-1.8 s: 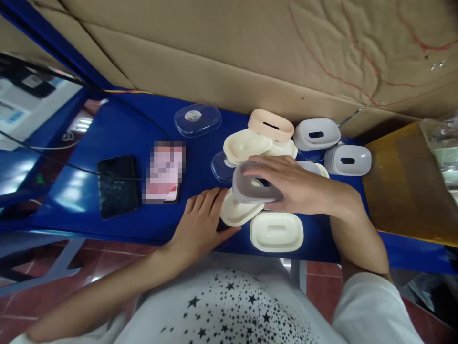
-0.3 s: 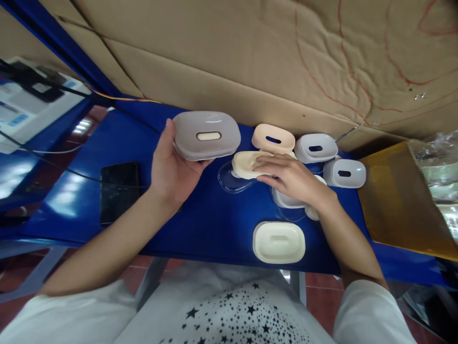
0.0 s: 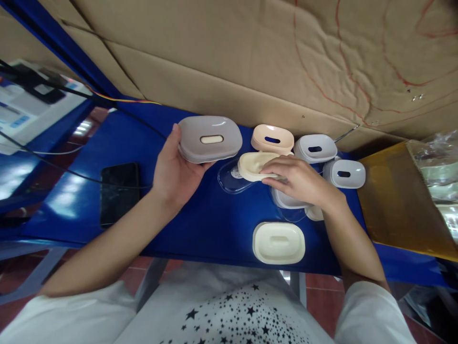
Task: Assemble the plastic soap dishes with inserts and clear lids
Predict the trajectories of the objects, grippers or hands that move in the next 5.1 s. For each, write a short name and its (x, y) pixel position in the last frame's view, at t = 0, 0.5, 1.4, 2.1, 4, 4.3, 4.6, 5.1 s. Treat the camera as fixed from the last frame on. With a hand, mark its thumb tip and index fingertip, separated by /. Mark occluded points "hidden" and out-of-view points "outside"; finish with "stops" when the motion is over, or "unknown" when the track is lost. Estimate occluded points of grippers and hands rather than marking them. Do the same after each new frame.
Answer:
large gray slotted soap dish insert: (210, 139) (212, 138) (218, 142) (234, 155) hidden hidden (168, 123) (168, 123)
large cream soap dish base: (211, 140) (214, 139) (220, 144) (236, 156) hidden hidden (170, 124) (170, 124)
large clear lid with sticker: (233, 179) (233, 179) (231, 210) (219, 228) hidden hidden (166, 119) (166, 119)
gray slotted soap dish insert: (288, 198) (288, 198) (288, 198) (288, 198) (288, 198) (288, 198) (288, 198) (300, 190)
cream soap dish base: (258, 166) (240, 172) stops
left hand: (183, 122)/(207, 114) (180, 122)/(204, 121) (186, 126)/(207, 125) (207, 136)/(227, 137) unknown
right hand: (261, 182)/(256, 178) (264, 191)/(256, 190) (244, 223)/(220, 203) (238, 237)/(213, 224) (295, 211)/(301, 175) (294, 209)/(301, 174) (274, 235)/(266, 211) (275, 217)/(273, 198)

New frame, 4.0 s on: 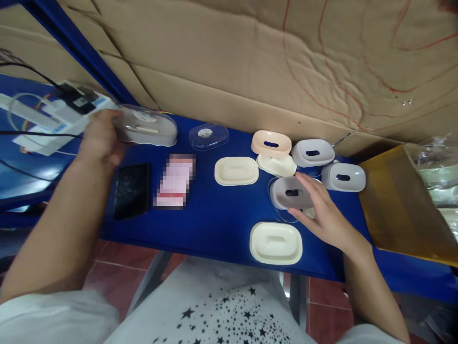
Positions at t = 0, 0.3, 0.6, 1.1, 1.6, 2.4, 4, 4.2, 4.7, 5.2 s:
gray slotted soap dish insert: (292, 193) (292, 193) (292, 193) (295, 190) (308, 180) (265, 204) (177, 118) (187, 125) (209, 142) hidden
cream soap dish base: (276, 243) (276, 243) (276, 243) (273, 235) (266, 219) (243, 200) (180, 121) (187, 126) (205, 143) hidden
cream soap dish base: (236, 171) (236, 171) (236, 171) (236, 171) (236, 171) (236, 171) (236, 171) (236, 171) (227, 189) (237, 172)
right hand: (290, 210)/(294, 175) (290, 209)/(295, 174) (269, 233)/(262, 209) (271, 216)/(269, 197) (304, 193)/(305, 188) (262, 230)/(255, 220) (278, 201)/(276, 190) (278, 202)/(275, 189) (241, 202)/(232, 200) (255, 198)/(241, 185)

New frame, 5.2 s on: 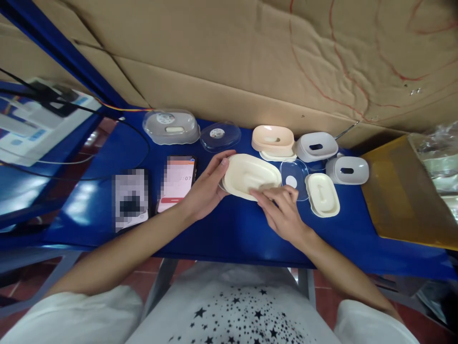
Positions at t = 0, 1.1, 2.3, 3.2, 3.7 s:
gray slotted soap dish insert: hidden (222, 180) (221, 155) (246, 182) (253, 189)
cream soap dish base: hidden hidden (223, 156) (247, 183) (255, 189)
clear lid with sticker: (294, 180) (294, 180) (294, 180) (269, 181) (255, 188)
cream soap dish base: (252, 177) (243, 169) (265, 160) (240, 202) (240, 202)
left hand: (231, 157)/(235, 155) (219, 155)/(227, 150) (198, 146)/(199, 136) (234, 166)/(240, 156) (246, 181)/(247, 165)
right hand: (263, 198)/(251, 187) (250, 194)/(245, 187) (266, 183)/(262, 173) (291, 179)/(280, 164) (279, 176)/(268, 171)

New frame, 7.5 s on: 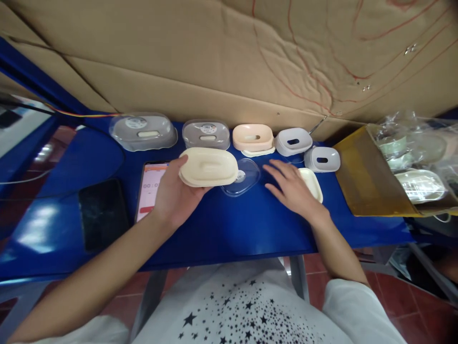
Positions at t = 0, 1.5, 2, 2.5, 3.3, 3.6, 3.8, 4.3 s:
cream soap dish base: (208, 167) (241, 182) (232, 167) (234, 168) (233, 176) (233, 176) (233, 172) (230, 174)
gray slotted soap dish insert: (293, 141) (239, 184) (234, 186) (239, 190) (241, 199) (241, 198) (241, 197) (238, 195)
left hand: (191, 153)/(200, 150) (223, 179)/(233, 166) (232, 200)/(224, 175) (223, 195)/(233, 165) (213, 188)/(239, 174) (215, 174)/(242, 175) (216, 171)/(242, 172) (213, 169)/(245, 173)
right hand: (268, 186)/(264, 168) (243, 205)/(228, 197) (241, 207)/(227, 199) (251, 206)/(235, 205) (252, 211)/(241, 218) (251, 212)/(241, 213) (251, 212)/(235, 211) (248, 215)/(236, 203)

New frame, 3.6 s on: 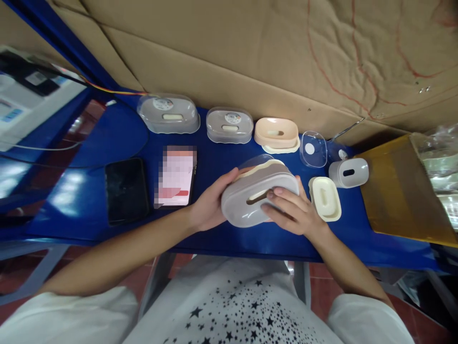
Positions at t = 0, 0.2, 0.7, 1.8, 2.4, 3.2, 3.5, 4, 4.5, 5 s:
cream soap dish base: (258, 171) (258, 167) (256, 170) (219, 141) (260, 191) (252, 188) (247, 172) (233, 160) stops
gray slotted soap dish insert: (260, 195) (260, 193) (258, 191) (219, 140) (258, 192) (251, 189) (244, 170) (230, 158) stops
clear lid with sticker: (258, 160) (258, 160) (258, 160) (263, 186) (265, 182) (254, 187) (247, 167) (229, 156) stops
small cream soap dish base: (326, 199) (326, 199) (326, 199) (326, 199) (326, 199) (326, 199) (326, 199) (326, 199) (299, 191) (262, 197)
left hand: (240, 167)/(266, 171) (241, 163)/(266, 168) (239, 161)/(269, 170) (201, 125)/(214, 113) (243, 164)/(266, 176) (240, 157)/(262, 171) (237, 157)/(240, 148) (249, 194)/(263, 179) (268, 201)/(271, 199) (253, 178)/(268, 183)
right hand: (268, 211)/(259, 210) (267, 210)/(255, 209) (264, 213)/(259, 201) (257, 204)/(257, 178) (264, 210)/(268, 176) (256, 208)/(256, 188) (250, 190)/(251, 159) (278, 161)/(283, 139) (294, 208)/(291, 200) (279, 149)/(273, 136)

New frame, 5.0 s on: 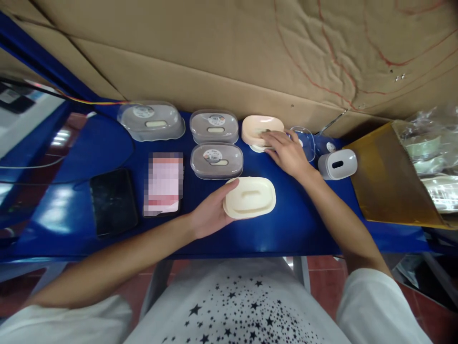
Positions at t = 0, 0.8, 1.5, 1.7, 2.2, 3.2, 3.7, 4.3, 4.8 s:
small cream soap dish base: (249, 198) (244, 185) (248, 197) (252, 200) (248, 197) (254, 201) (253, 204) (253, 207) (253, 209)
peach slotted soap dish insert: (263, 130) (245, 186) (247, 197) (250, 200) (248, 197) (255, 201) (254, 206) stops
small clear lid with sticker: (304, 142) (304, 142) (304, 142) (304, 142) (300, 145) (263, 206) (261, 207) (263, 209) (264, 212)
left hand: (241, 179)/(257, 183) (236, 184)/(253, 177) (238, 174)/(253, 183) (240, 178)/(251, 187) (234, 172)/(248, 181) (243, 186)/(266, 183) (243, 187)/(266, 186) (245, 193)/(270, 187) (250, 202)/(276, 185)
right hand: (267, 147)/(260, 136) (263, 208)/(241, 207) (271, 169)/(268, 148) (271, 168)/(266, 149) (307, 153)/(302, 148) (282, 176)/(274, 176) (272, 184)/(261, 185) (276, 181)/(265, 186) (276, 183)/(265, 190)

